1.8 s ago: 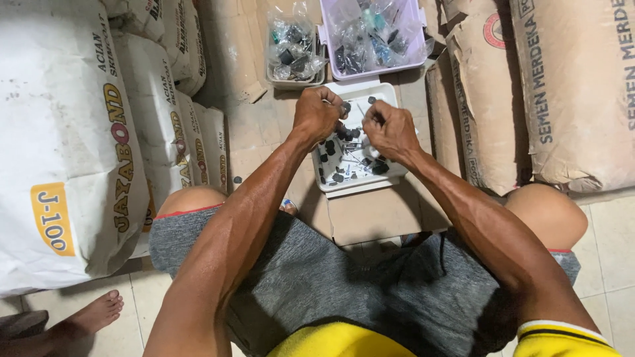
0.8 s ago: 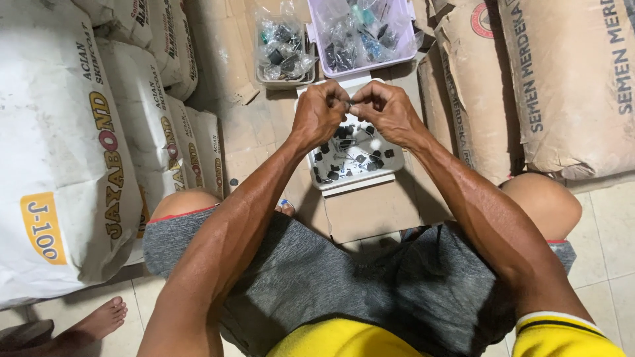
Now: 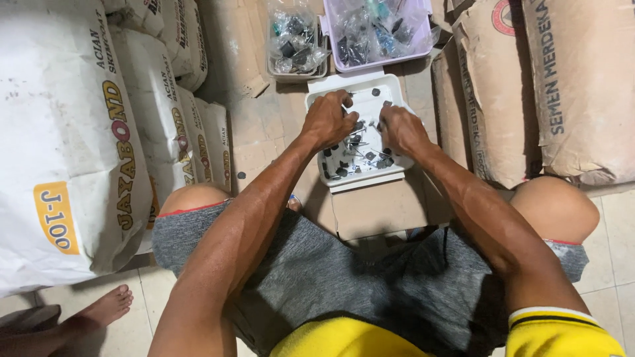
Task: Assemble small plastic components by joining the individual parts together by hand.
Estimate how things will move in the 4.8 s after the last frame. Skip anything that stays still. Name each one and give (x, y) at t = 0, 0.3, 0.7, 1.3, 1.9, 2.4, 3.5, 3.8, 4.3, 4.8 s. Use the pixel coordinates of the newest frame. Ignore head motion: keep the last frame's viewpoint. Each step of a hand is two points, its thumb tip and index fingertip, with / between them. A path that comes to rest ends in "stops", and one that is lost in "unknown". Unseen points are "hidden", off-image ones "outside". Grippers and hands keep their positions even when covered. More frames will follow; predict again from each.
left hand: (352, 115)/(349, 107) (350, 116)/(347, 110) (350, 113)/(351, 104) (346, 92)/(350, 93) (349, 87)/(355, 87) (348, 104)/(349, 96) (351, 100)/(352, 114) (358, 95)/(354, 101) (339, 100)/(338, 94) (344, 92)/(347, 90)
right hand: (385, 126)/(382, 126) (386, 132)/(382, 130) (378, 113)/(377, 115) (359, 105)/(364, 102) (360, 108)/(364, 88) (366, 108)/(365, 101) (361, 98)/(360, 97) (360, 101)/(356, 99) (381, 141)/(381, 133) (369, 107)/(368, 107)

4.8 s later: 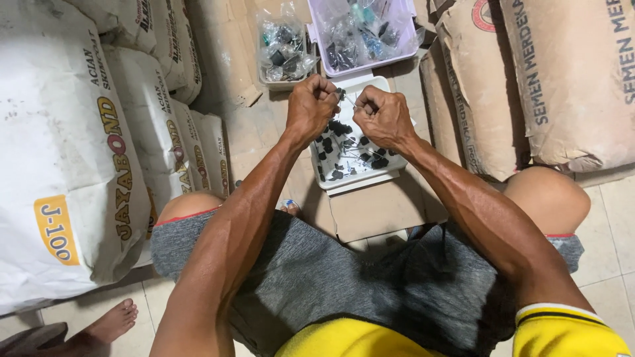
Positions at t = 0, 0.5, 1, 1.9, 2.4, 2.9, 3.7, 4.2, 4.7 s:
small black square washer: (339, 94) (345, 100) (346, 109) hidden hidden hidden hidden hidden hidden
left hand: (335, 96)/(337, 94) (341, 105)/(346, 103) (341, 109)/(347, 109) (336, 108)/(339, 98) (331, 105)/(334, 103) (322, 93)/(323, 96) (336, 108)/(343, 107) (334, 109)/(334, 97) (336, 120)/(337, 108)
right hand: (360, 109)/(359, 109) (357, 111)/(357, 114) (351, 104)/(352, 103) (357, 117)/(354, 114) (360, 144)/(354, 139) (352, 107)/(351, 106) (350, 111)/(347, 97) (358, 112)/(357, 90) (361, 150)/(354, 146)

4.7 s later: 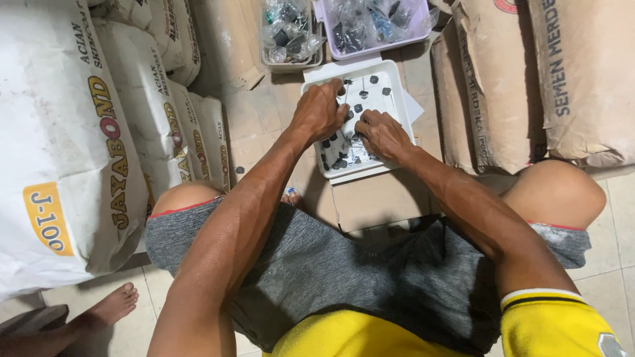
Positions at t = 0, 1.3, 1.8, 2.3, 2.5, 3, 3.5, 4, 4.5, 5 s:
small black square washer: hidden hidden hidden hidden (337, 139) (356, 116) (352, 111) (379, 92) hidden hidden
thin metal nail: hidden hidden hidden hidden (379, 81) (390, 95) (369, 105) (383, 89) hidden hidden
left hand: (342, 105)/(343, 93) (329, 96)/(335, 99) (347, 190)/(315, 231) unknown
right hand: (365, 137)/(359, 133) (359, 143)/(359, 140) (366, 139)/(366, 136) (365, 131)/(367, 128) (377, 108)/(375, 80) (381, 100)/(386, 81) (367, 106)/(368, 93) (386, 91)/(381, 79) (368, 120)/(363, 103) (372, 139)/(371, 138)

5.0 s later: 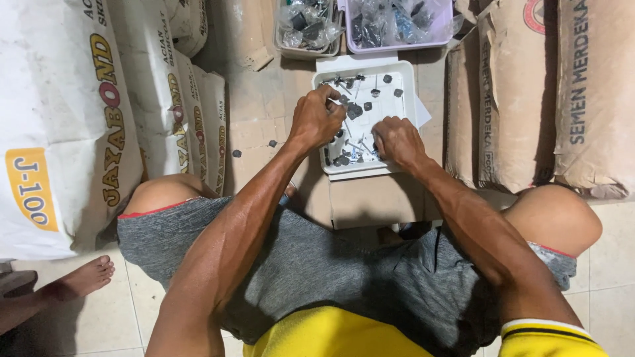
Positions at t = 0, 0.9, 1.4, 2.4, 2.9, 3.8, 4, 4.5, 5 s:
thin metal nail: hidden hidden hidden hidden hidden (383, 102) (392, 105) (394, 94) (386, 94)
left hand: (338, 111)/(339, 99) (341, 111)/(345, 106) (347, 114)/(349, 108) (357, 67)/(357, 52) (339, 41)/(343, 33) (358, 96)/(362, 83) (364, 108)/(371, 101) (349, 110)/(355, 105) (355, 109)/(357, 104)
right hand: (377, 137)/(376, 136) (373, 134)/(363, 124) (371, 108)/(370, 99) (370, 110)/(369, 104) (352, 121)/(354, 129) (364, 111)/(368, 114) (369, 113)/(373, 113) (383, 99)/(374, 91) (374, 99)/(385, 84)

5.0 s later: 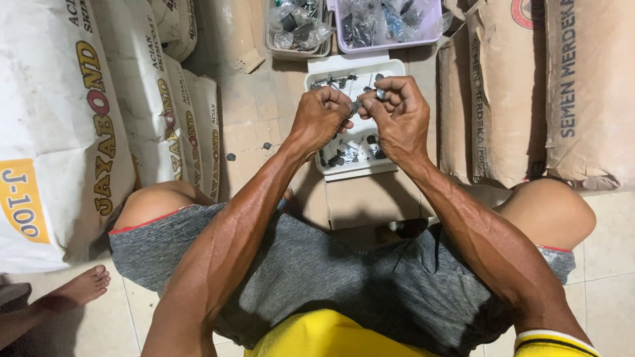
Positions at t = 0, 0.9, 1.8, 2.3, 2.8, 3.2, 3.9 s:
left hand: (349, 110)/(351, 104) (341, 96)/(341, 91) (339, 100)/(339, 107) (335, 112)/(337, 110) (340, 107)/(342, 107) (358, 112)/(356, 107) (366, 131)/(367, 121)
right hand: (368, 99)/(378, 84) (365, 117)/(363, 104) (338, 161)/(336, 161) (350, 145)/(345, 138) (367, 103)/(373, 85) (378, 106)/(382, 95) (374, 145)/(373, 136)

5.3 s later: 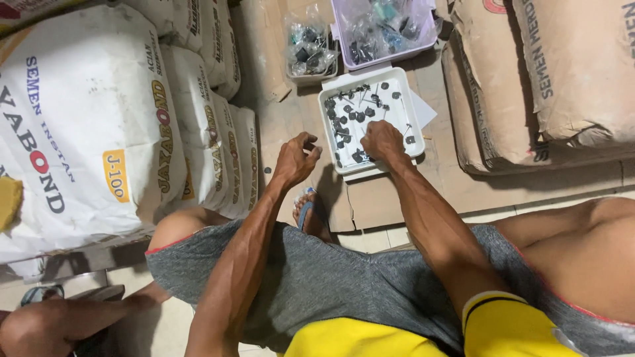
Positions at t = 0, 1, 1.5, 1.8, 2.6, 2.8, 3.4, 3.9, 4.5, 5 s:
small black square washer: hidden (344, 133) (351, 128) (352, 128) (360, 125) hidden hidden hidden hidden hidden
left hand: (318, 149)/(316, 140) (346, 136)/(346, 132) (351, 121)/(348, 117) (350, 128)/(352, 123) (357, 129)/(364, 121) (355, 136)/(357, 123) (325, 152)/(326, 141) (334, 154)/(338, 142) (336, 154)/(338, 144) (343, 133)/(344, 123)
right hand: (367, 141)/(368, 141) (350, 130)/(349, 132) (361, 129)/(356, 130) (360, 133)/(357, 135) (365, 130)/(366, 122) (375, 120)/(374, 107) (396, 135)/(397, 138) (384, 144)/(385, 142) (384, 143)/(384, 142) (366, 121)/(366, 119)

